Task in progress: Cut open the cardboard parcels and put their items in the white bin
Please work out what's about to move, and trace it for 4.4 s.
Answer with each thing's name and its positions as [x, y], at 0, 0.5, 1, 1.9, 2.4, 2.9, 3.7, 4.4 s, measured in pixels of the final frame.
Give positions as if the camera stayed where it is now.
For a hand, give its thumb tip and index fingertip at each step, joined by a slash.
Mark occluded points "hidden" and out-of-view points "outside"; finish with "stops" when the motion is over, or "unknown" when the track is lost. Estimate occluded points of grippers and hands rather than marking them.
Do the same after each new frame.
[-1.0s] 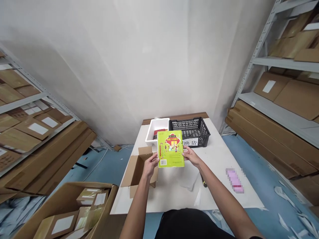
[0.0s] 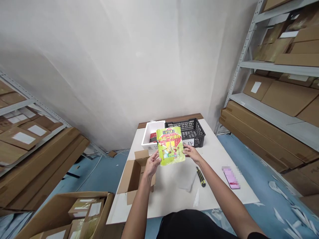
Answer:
green picture book: [170, 145] [167, 141] [169, 149] [157, 133] [158, 135] stops
open empty cardboard box: [136, 176] [136, 176] [136, 176] [136, 176] [136, 176] [136, 176] [142, 178] [156, 170]
clear plastic wrapper: [186, 179] [186, 179] [186, 179] [186, 179] [186, 179] [187, 181] [145, 164] [155, 177]
left hand: [162, 159]/[160, 148] [168, 151]/[165, 144] [161, 151]/[160, 145] [144, 134]/[140, 131] [165, 160]/[165, 155] [187, 199]/[189, 191] [142, 199]/[140, 191] [150, 192]/[154, 191]
right hand: [183, 151]/[182, 146] [175, 149]/[173, 143] [171, 150]/[172, 144] [159, 130]/[162, 125] [182, 159]/[182, 155] [188, 193]/[186, 187] [150, 168]/[149, 166] [165, 192]/[163, 186]

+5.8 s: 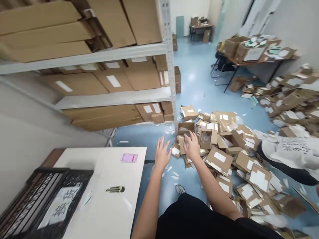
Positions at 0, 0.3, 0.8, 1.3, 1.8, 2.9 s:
left hand: [170, 149]/[171, 140] [139, 174]/[134, 164] outside unknown
right hand: [185, 143]/[184, 135] [151, 157]/[146, 149] outside unknown

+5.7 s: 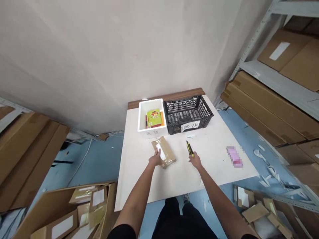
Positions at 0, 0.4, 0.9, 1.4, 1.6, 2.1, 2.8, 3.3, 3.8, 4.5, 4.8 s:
small taped cardboard parcel: [163, 151] [161, 152] [162, 153] [163, 153] [166, 158] [168, 157] [168, 157] [167, 157] [170, 157] [163, 158] [162, 163]
black and yellow utility knife: [190, 149] [161, 146] [165, 158] [182, 172] [191, 163] [186, 163] [183, 162] [181, 164] [177, 166] [180, 162] [184, 165]
left hand: [163, 168]/[159, 150] [164, 168]/[159, 149] [163, 167]/[159, 150] [169, 164]/[162, 152] [172, 162]/[166, 157] [172, 165]/[169, 154] [172, 163]/[169, 153] [172, 164]/[169, 154] [164, 157]/[164, 148] [164, 172]/[168, 161] [171, 168]/[166, 160]
right hand: [190, 157]/[190, 154] [162, 153]/[162, 145] [166, 168]/[166, 157] [184, 174]/[186, 170] [187, 167]/[189, 166] [186, 167]/[187, 162] [184, 171]/[183, 161] [184, 173]/[182, 165] [174, 167]/[176, 167] [177, 165]/[181, 161] [183, 170]/[185, 162]

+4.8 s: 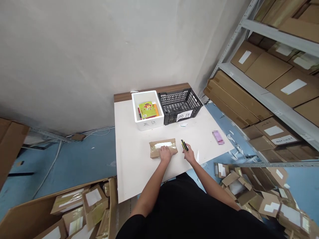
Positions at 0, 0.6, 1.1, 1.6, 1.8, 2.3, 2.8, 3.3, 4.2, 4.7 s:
small taped cardboard parcel: [163, 148] [163, 147] [163, 148] [164, 148] [169, 148] [157, 145] [151, 147] [161, 144] stops
black and yellow utility knife: [184, 146] [178, 147] [179, 150] [187, 151] [182, 149] [171, 142] [162, 149] [172, 147] [162, 140] [172, 152]
left hand: [173, 151]/[167, 146] [170, 153]/[167, 146] [170, 154]/[167, 146] [172, 152]/[167, 146] [173, 150]/[171, 145] [156, 149]/[150, 147] unknown
right hand: [184, 149]/[185, 144] [177, 153]/[176, 145] [179, 157]/[177, 149] [184, 154]/[185, 154] [180, 149]/[181, 151] [168, 142]/[168, 143] [161, 147]/[162, 150] [170, 146]/[170, 148] [161, 150]/[161, 140] [174, 159]/[170, 153]

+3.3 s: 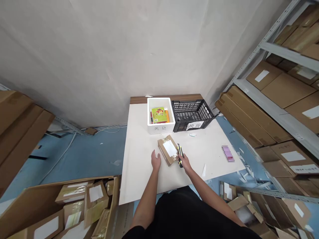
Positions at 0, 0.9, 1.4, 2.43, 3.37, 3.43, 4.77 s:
black and yellow utility knife: [180, 155] [170, 146] [179, 160] [186, 150] [184, 153] [185, 154] [188, 144]
left hand: [160, 153]/[155, 149] [171, 155]/[165, 145] [170, 157]/[164, 145] [172, 155]/[169, 147] [172, 155]/[169, 147] [171, 154]/[169, 147] [172, 160]/[171, 152]
right hand: [178, 154]/[178, 155] [168, 156]/[169, 146] [180, 168]/[177, 161] [185, 153]/[186, 146] [184, 160]/[183, 154] [185, 159]/[185, 153] [187, 144]/[188, 142]

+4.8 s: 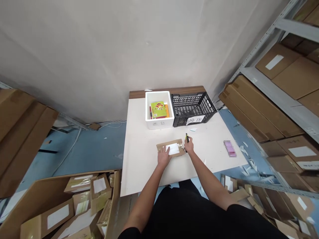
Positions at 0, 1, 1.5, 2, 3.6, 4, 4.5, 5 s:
small taped cardboard parcel: [171, 149] [170, 148] [172, 149] [174, 147] [177, 150] [176, 150] [176, 151] [179, 151]
black and yellow utility knife: [187, 140] [185, 151] [194, 161] [196, 152] stops
left hand: [171, 155]/[170, 147] [172, 156]/[170, 148] [168, 148]/[165, 140] [169, 147]/[167, 140] [172, 152]/[169, 153] [171, 151]/[169, 153] [163, 152]/[162, 144] [170, 159]/[171, 154]
right hand: [186, 139]/[188, 137] [187, 159]/[185, 152] [194, 158]/[194, 160] [178, 151]/[186, 147] [175, 149]/[183, 141] [178, 151]/[182, 142] [186, 153]/[188, 146] [176, 151]/[173, 146]

